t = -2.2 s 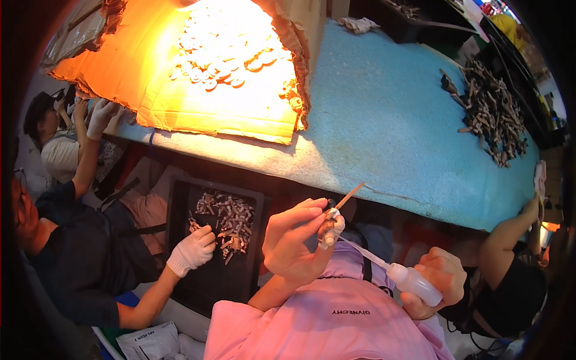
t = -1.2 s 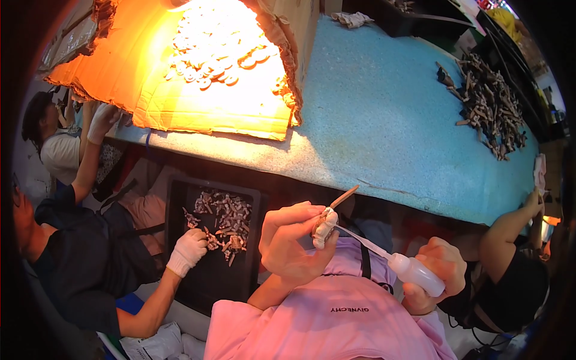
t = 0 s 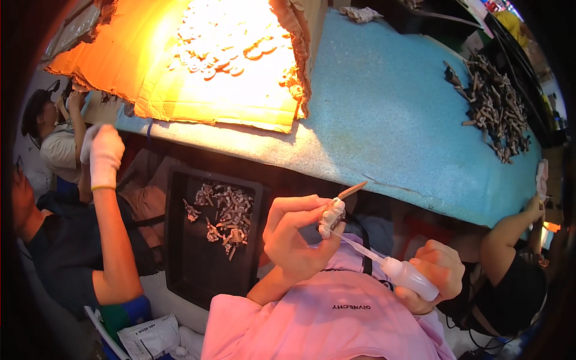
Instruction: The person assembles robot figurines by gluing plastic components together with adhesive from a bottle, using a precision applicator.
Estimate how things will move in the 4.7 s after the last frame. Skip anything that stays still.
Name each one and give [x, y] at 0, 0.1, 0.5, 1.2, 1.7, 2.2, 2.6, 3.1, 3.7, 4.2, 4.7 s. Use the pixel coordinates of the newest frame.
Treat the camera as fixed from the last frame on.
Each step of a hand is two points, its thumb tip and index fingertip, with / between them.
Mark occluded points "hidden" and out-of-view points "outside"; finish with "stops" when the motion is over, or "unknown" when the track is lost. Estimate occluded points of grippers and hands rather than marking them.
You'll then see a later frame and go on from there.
white glue bottle with long nozzle: [409, 278] [411, 278] [413, 275] [416, 269] [410, 270] [414, 267] [449, 186] [398, 74] [391, 72] stops
gray robot figurine with tan blade: [331, 218] [332, 217] [331, 219] [331, 218] [329, 218] [329, 217] [326, 213] [303, 219] [280, 223] [279, 224] [285, 208]
left hand: [336, 223]/[324, 210] [337, 222]/[325, 209] [338, 227]/[321, 215] [339, 228]/[322, 214] [336, 228]/[319, 215] [337, 225]/[319, 215] [332, 227]/[320, 214] [309, 231]/[298, 217] [287, 235]/[275, 224] [286, 235]/[275, 226] [295, 214]/[276, 205]
right hand: [386, 301]/[414, 264] [387, 301]/[414, 265] [389, 297]/[415, 262] [389, 283]/[416, 257] [383, 285]/[411, 259] [389, 285]/[416, 257] [456, 196]/[440, 177] [391, 82]/[397, 70] [289, 113]/[273, 109] [265, 93]/[262, 92] [326, 192]/[313, 181]

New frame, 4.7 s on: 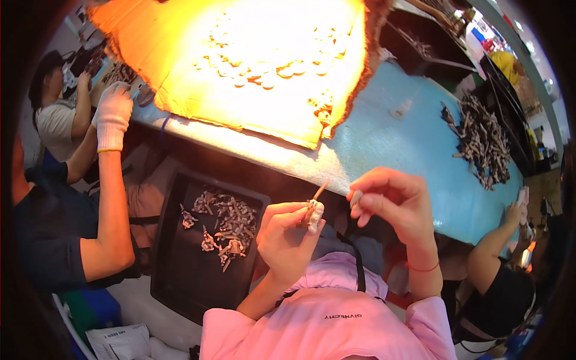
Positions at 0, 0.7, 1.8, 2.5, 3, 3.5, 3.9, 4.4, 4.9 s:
gray robot figurine with tan blade: [313, 215] [354, 215] [361, 212] [368, 218] [382, 229] [387, 223] [389, 218] [384, 217] [385, 212]
small beige plastic shoulder piece: [356, 200] [375, 221] [371, 220] [377, 228] [389, 240] [393, 235] [393, 229] [385, 227] [373, 207]
left hand: [320, 221]/[307, 211] [347, 218]/[351, 210] [343, 219]/[351, 201] [363, 232]/[367, 203] [372, 243]/[385, 213] [377, 237]/[390, 207] [372, 236]/[394, 201] [369, 234]/[388, 198] [359, 203]/[391, 201]
right hand: [361, 198]/[352, 188] [383, 218]/[379, 209] [375, 220]/[379, 206] [379, 231]/[386, 216] [393, 236]/[399, 202] [394, 234]/[402, 189] [399, 227]/[407, 169] [394, 231]/[400, 180] [396, 225]/[401, 191]

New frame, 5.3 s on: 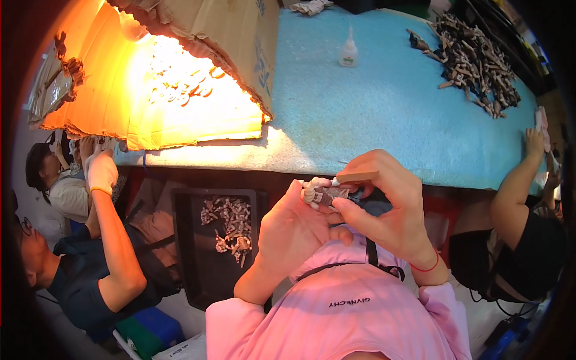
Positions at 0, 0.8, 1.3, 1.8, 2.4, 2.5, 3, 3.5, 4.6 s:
gray robot figurine with tan blade: [328, 194] [336, 204] [333, 214] [335, 223] [339, 222] [343, 222] [364, 217] [368, 224] [380, 216]
small beige plastic shoulder piece: [311, 193] [320, 207] [331, 227] [337, 237] [343, 236] [348, 237] [369, 228] [371, 238] [381, 231]
left hand: [288, 182]/[334, 181] [304, 211]/[342, 189] [352, 236]/[334, 186] [351, 243]/[331, 198] [353, 237]/[336, 195] [350, 236]/[337, 199] [360, 233]/[358, 193] [362, 235]/[368, 200] [369, 225]/[381, 193]
right hand: [339, 203]/[346, 182] [349, 215]/[347, 186] [352, 233]/[354, 156] [352, 238]/[333, 184] [354, 233]/[342, 173] [355, 231]/[347, 173] [375, 228]/[375, 157] [374, 235]/[394, 171] [388, 229]/[408, 167]

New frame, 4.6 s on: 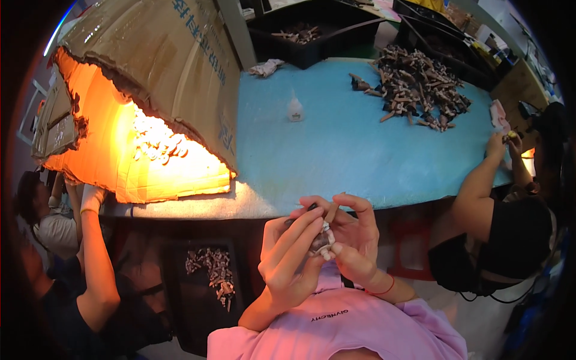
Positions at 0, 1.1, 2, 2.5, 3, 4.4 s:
gray robot figurine with tan blade: [322, 238] [316, 240] [312, 245] [310, 244] [296, 236] [318, 239]
small beige plastic shoulder piece: [325, 249] [321, 251] [316, 254] [313, 254] [281, 239] [304, 242]
left hand: [319, 249]/[318, 220] [319, 253]/[313, 223] [317, 254]/[312, 226] [318, 253]/[306, 225] [268, 243]/[300, 217] [290, 246]/[321, 232]
right hand: [331, 247]/[334, 197] [326, 251]/[329, 198] [323, 252]/[326, 200] [322, 254]/[321, 201] [333, 251]/[349, 188] [326, 250]/[327, 221]

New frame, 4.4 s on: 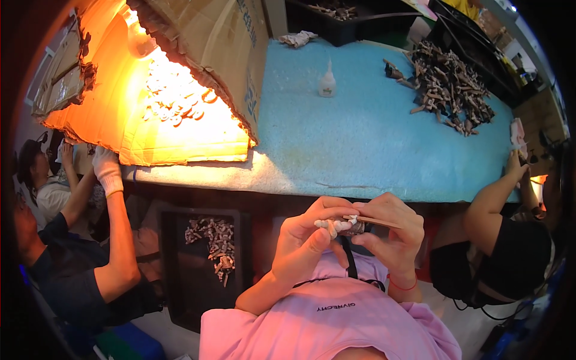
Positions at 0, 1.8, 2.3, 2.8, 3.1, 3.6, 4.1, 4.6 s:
white glue bottle with long nozzle: [328, 85] [328, 85] [328, 85] [328, 85] [328, 85] [336, 92] [402, 234] [383, 264]
gray robot figurine with tan blade: [394, 72] [391, 70] [371, 165] [344, 212] [303, 204] [288, 218] [292, 212] [287, 218]
left hand: [319, 231]/[350, 219] [328, 226]/[341, 215] [356, 217]/[364, 193] [326, 210]/[348, 205] [294, 206]/[305, 193] [294, 227]/[292, 210] [306, 214]/[290, 206] [297, 220]/[282, 216]
right hand: [350, 238]/[358, 208] [391, 74]/[386, 61] [387, 180]/[388, 149] [339, 231]/[360, 217] [367, 139]/[370, 119] [330, 99]/[337, 90] [399, 248]/[408, 222] [370, 274]/[395, 250]

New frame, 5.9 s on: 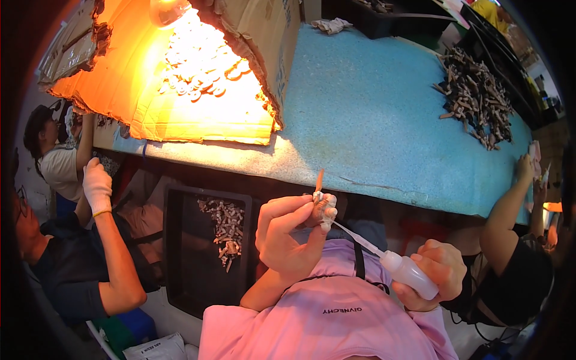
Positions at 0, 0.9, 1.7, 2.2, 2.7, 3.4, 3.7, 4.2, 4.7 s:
gray robot figurine with tan blade: [324, 210] [320, 214] [321, 221] stops
left hand: [320, 215]/[312, 204] [324, 218]/[310, 206] [328, 227]/[308, 214] [326, 225]/[307, 214] [324, 231]/[306, 213] [321, 223]/[310, 215] [323, 226]/[307, 216] [329, 231]/[308, 217] [330, 230]/[309, 216]
right hand: [382, 283]/[414, 262] [390, 287]/[419, 259] [390, 300]/[415, 266] [384, 291]/[415, 264] [385, 292]/[413, 266] [390, 292]/[419, 263] [384, 289]/[414, 262] [381, 288]/[412, 261] [382, 297]/[412, 269]

